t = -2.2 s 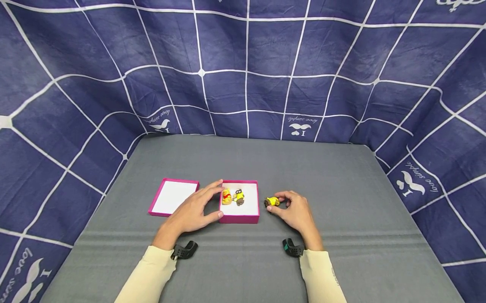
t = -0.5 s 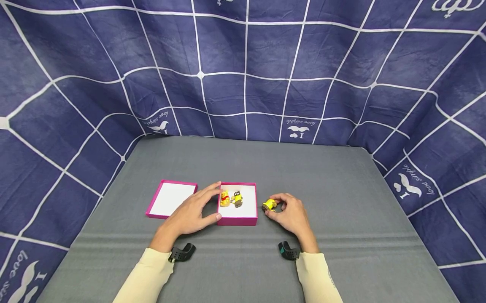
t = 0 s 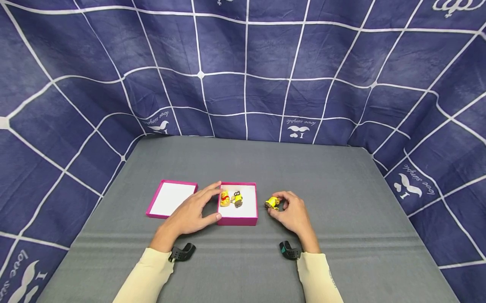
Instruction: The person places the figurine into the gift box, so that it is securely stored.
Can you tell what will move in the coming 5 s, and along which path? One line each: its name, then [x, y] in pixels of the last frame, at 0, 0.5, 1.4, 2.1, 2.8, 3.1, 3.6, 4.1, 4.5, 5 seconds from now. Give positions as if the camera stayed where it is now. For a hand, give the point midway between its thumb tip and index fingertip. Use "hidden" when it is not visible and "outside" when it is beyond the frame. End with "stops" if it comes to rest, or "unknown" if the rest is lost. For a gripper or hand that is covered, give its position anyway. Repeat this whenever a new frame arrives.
yellow figurine with dark base: [273, 203] [277, 199] [272, 189] [262, 186] [251, 188] [249, 191] [246, 193] [246, 195] stops
right hand: [269, 206] [273, 202] [268, 191] [259, 189] [248, 191] [245, 192] [242, 196] [241, 199] stops

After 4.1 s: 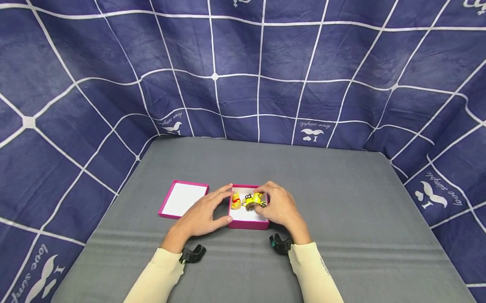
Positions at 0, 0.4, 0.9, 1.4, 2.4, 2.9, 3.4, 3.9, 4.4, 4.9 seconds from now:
right hand: [253, 202] [253, 203] [253, 204] [254, 205] [254, 205] [252, 205] [250, 202] [250, 197] [237, 196] [223, 198]

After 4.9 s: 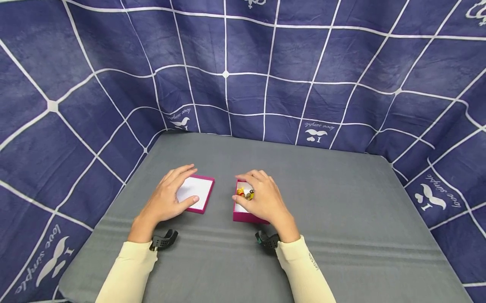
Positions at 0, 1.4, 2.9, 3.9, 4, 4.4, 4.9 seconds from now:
pink gift box lid with white lining: [192, 193] [191, 191] [190, 182] [215, 164] [221, 164] [242, 163] [252, 167]
left hand: [193, 185] [175, 188] [174, 181] [196, 167] [201, 167] [219, 170] [229, 177]
right hand: [231, 190] [198, 198] [198, 193] [223, 175] [228, 174] [250, 173] [261, 181]

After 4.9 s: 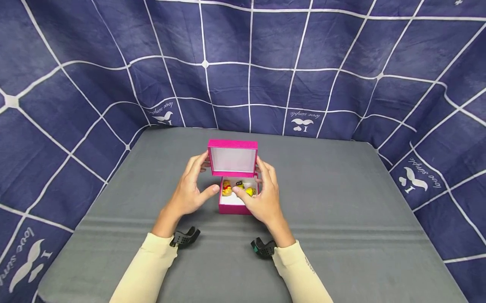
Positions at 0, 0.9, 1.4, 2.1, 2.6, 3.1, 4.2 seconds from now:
pink gift box lid with white lining: [233, 158] [242, 170] [244, 171] [238, 178] [239, 183] [240, 187] [240, 189]
left hand: [210, 170] [218, 180] [218, 185] [215, 190] [217, 198] [218, 202] [219, 206]
right hand: [243, 173] [255, 179] [258, 181] [250, 191] [253, 197] [253, 203] [254, 206]

